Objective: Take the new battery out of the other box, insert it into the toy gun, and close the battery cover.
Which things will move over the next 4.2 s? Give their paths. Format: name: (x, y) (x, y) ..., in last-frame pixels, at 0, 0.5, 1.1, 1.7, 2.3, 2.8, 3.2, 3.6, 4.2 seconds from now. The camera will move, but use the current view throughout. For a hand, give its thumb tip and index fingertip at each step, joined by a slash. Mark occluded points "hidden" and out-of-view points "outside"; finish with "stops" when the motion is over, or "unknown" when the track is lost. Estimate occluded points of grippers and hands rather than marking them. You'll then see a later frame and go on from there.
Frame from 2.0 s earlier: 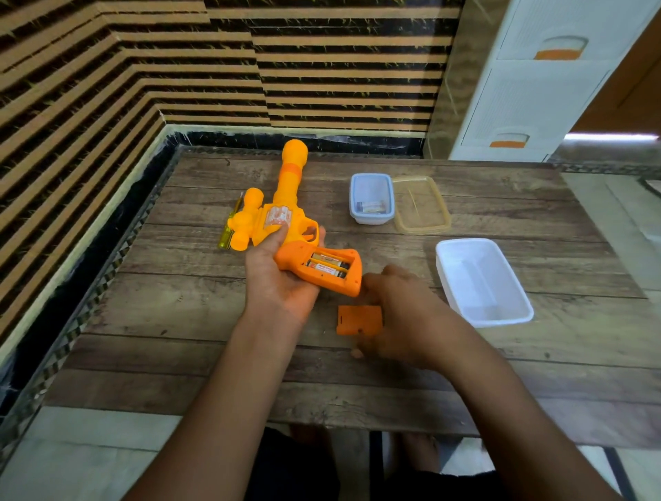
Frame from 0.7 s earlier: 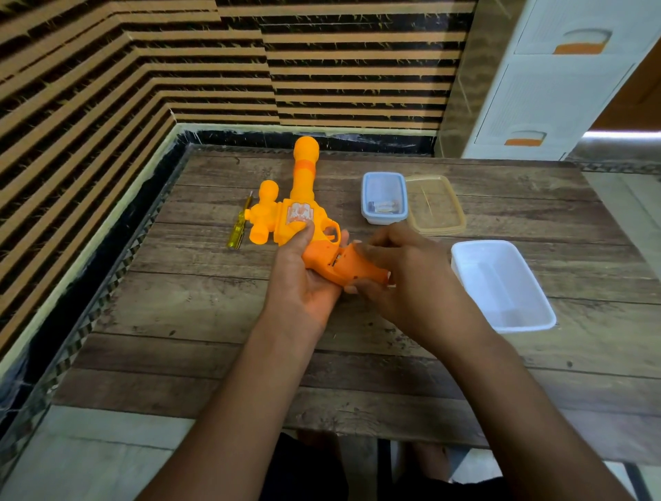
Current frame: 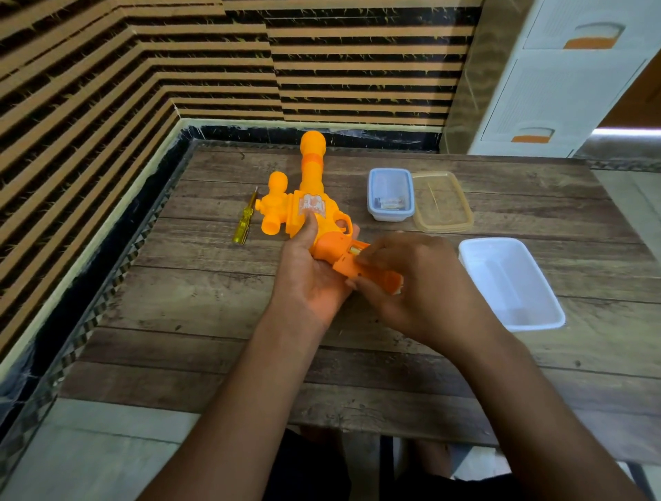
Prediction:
orange toy gun: (314, 210) (312, 209) (315, 210) (301, 203) (290, 201) (289, 201) (299, 203) (308, 204) (307, 206)
orange battery cover: (362, 269) (360, 267) (367, 258) (353, 245) (341, 237) (341, 238) (349, 246) stops
left hand: (317, 208)/(340, 214) (315, 207)/(341, 213) (323, 214)/(337, 215) (340, 226)/(327, 207) (328, 218)/(314, 200) (328, 220)/(314, 201) (336, 228)/(328, 213) (347, 234)/(345, 219) (347, 232)/(341, 219)
right hand: (355, 281)/(360, 274) (358, 285)/(359, 268) (364, 264)/(368, 246) (396, 241)/(393, 261) (341, 336)/(333, 326) (367, 317)/(356, 323) (372, 249)/(364, 253) (367, 250)/(360, 253) (359, 254)/(360, 252)

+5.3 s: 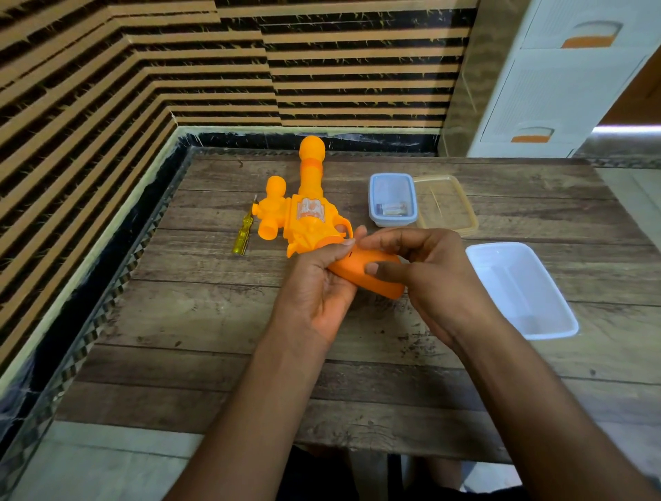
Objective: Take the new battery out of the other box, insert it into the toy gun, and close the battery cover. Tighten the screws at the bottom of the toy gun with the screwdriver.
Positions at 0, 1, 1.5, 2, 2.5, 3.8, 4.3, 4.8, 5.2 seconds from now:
orange toy gun: (313, 216) (180, 221) (163, 233) (233, 228) (295, 229) (296, 227) (298, 229) (297, 232) (299, 234)
orange battery cover: (367, 261) (240, 262) (220, 274) (291, 271) (354, 279) (351, 275) (353, 281) (354, 281) (355, 288)
small metal screw: hidden (235, 271) (216, 281) (289, 278) (351, 286) (353, 285) (354, 290) (354, 290) (355, 296)
yellow screwdriver: (245, 230) (245, 230) (244, 232) (315, 221) (420, 220) (383, 226) (374, 244) (372, 247) (366, 254)
left hand: (354, 250)/(348, 230) (217, 242)/(214, 219) (198, 254)/(194, 230) (270, 241)/(265, 227) (335, 240)/(329, 233) (333, 241)/(326, 232) (334, 245)/(324, 233) (333, 241)/(329, 235) (337, 247)/(326, 236)
right hand: (369, 270)/(363, 242) (305, 252)/(287, 246) (253, 242)/(240, 227) (352, 243)/(330, 216) (411, 223)/(423, 209) (374, 233)/(383, 185) (383, 216)/(371, 193) (371, 229)/(367, 204) (361, 239)/(358, 216)

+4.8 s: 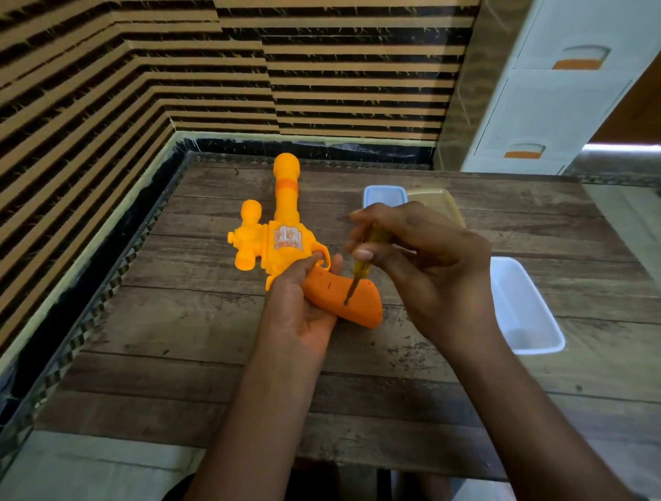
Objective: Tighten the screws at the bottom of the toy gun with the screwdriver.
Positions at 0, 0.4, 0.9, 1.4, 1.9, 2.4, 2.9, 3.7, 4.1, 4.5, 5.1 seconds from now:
yellow screwdriver: (362, 262) (356, 269) (358, 269) (367, 268) (370, 271) (372, 273) (366, 270) (360, 269) (358, 268) (359, 269) (345, 273)
right hand: (363, 244)/(359, 220) (352, 254)/(351, 231) (360, 254)/(352, 236) (366, 252)/(368, 234) (367, 256)/(373, 244) (365, 270)/(365, 252) (359, 272)/(357, 236) (380, 251)/(362, 223) (367, 240)/(363, 221) (360, 248)/(356, 223) (349, 255)/(343, 234)

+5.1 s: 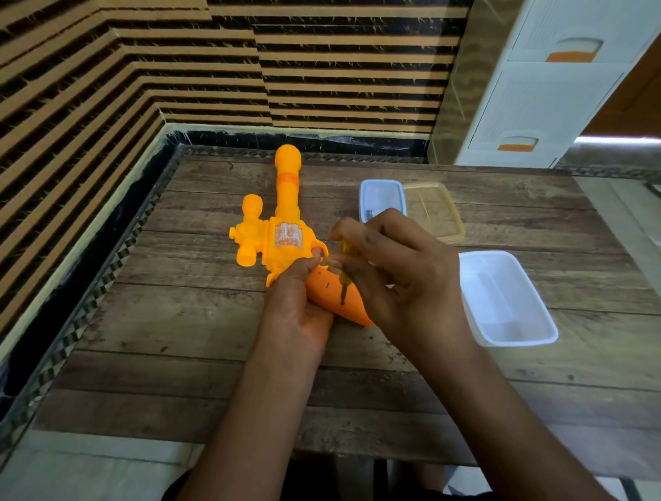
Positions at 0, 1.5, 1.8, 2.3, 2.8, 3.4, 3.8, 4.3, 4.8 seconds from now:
orange toy gun: (290, 240) (291, 240) (292, 239) (292, 239) (285, 239) (249, 263) (244, 267) (252, 266) (252, 266)
orange battery cover: (341, 292) (343, 294) (344, 293) (344, 294) (337, 297) (286, 334) (282, 335) (283, 331) (283, 327)
yellow screwdriver: (346, 269) (365, 269) (365, 264) (357, 265) (362, 262) (313, 243) (314, 244) (320, 252) (320, 252)
left hand: (327, 258)/(328, 245) (326, 252)/(318, 246) (327, 254)/(319, 243) (327, 256)/(320, 245) (322, 255)/(310, 244) (278, 293)/(257, 295) (261, 309)/(239, 306) (271, 253)/(252, 247) (444, 285)/(444, 283)
right hand: (348, 250)/(342, 229) (365, 255)/(363, 240) (380, 249)/(355, 228) (358, 245)/(360, 225) (369, 242)/(379, 226) (327, 277)/(309, 254) (325, 292)/(302, 273) (365, 262)/(343, 242) (502, 265)/(504, 239)

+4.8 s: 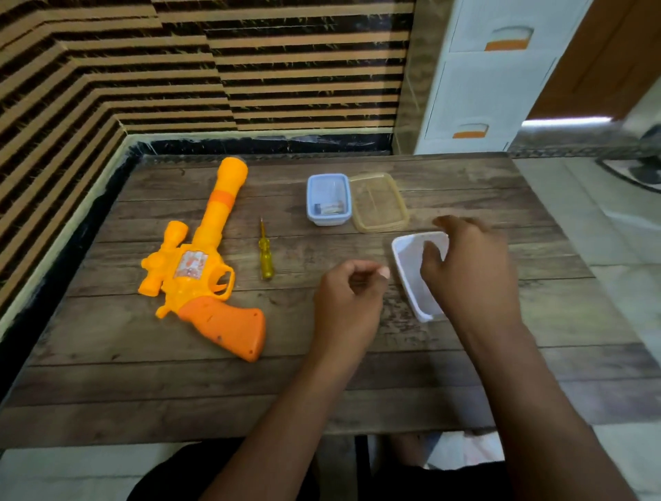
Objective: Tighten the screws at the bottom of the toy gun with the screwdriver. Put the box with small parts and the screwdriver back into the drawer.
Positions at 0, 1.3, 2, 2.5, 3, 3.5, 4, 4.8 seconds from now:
yellow screwdriver: (264, 253) (264, 253) (264, 253) (264, 253) (264, 253) (264, 253) (257, 237) (244, 206)
white plastic box: (426, 274) (336, 261) (352, 261) (346, 262) (366, 262) (353, 265) (358, 259) (299, 184)
translucent yellowish lid: (378, 202) (391, 224) (353, 252) (348, 259) (368, 261) (356, 263) (361, 257) (304, 192)
left hand: (383, 267)/(383, 265) (309, 254)/(305, 242) (321, 237)/(319, 244) (313, 233)/(323, 254) (337, 220)/(351, 231) (311, 207)/(333, 221) (271, 231)/(267, 233) (289, 194)/(285, 201)
right hand: (433, 243)/(436, 220) (369, 252)/(404, 231) (326, 290)/(363, 245) (363, 256)/(373, 260) (403, 199)/(384, 255) (394, 203)/(386, 261) (387, 213)/(390, 257) (361, 179)/(362, 205)

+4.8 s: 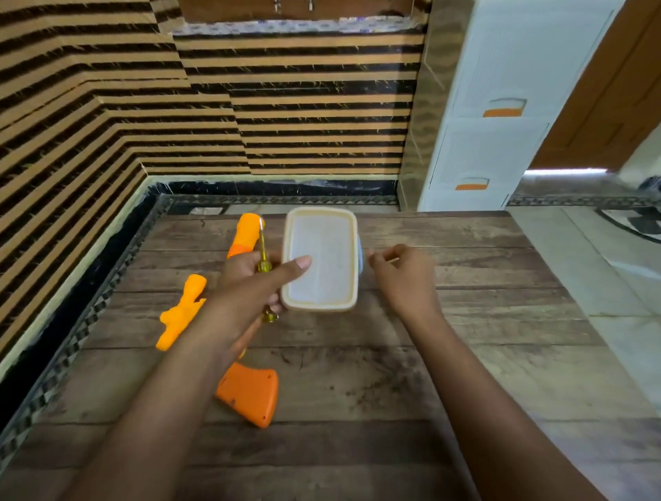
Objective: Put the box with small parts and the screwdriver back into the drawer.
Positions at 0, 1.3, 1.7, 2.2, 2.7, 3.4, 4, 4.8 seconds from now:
yellow screwdriver: (265, 274) hidden hidden hidden hidden hidden outside outside
white plastic box: (320, 260) outside outside hidden hidden outside outside outside
translucent yellowish lid: (320, 257) outside outside hidden hidden outside outside outside
small blue box with batteries: (359, 254) hidden hidden hidden hidden hidden outside outside
left hand: (307, 261)/(302, 264) outside outside unknown
right hand: (373, 243)/(374, 266) outside unknown

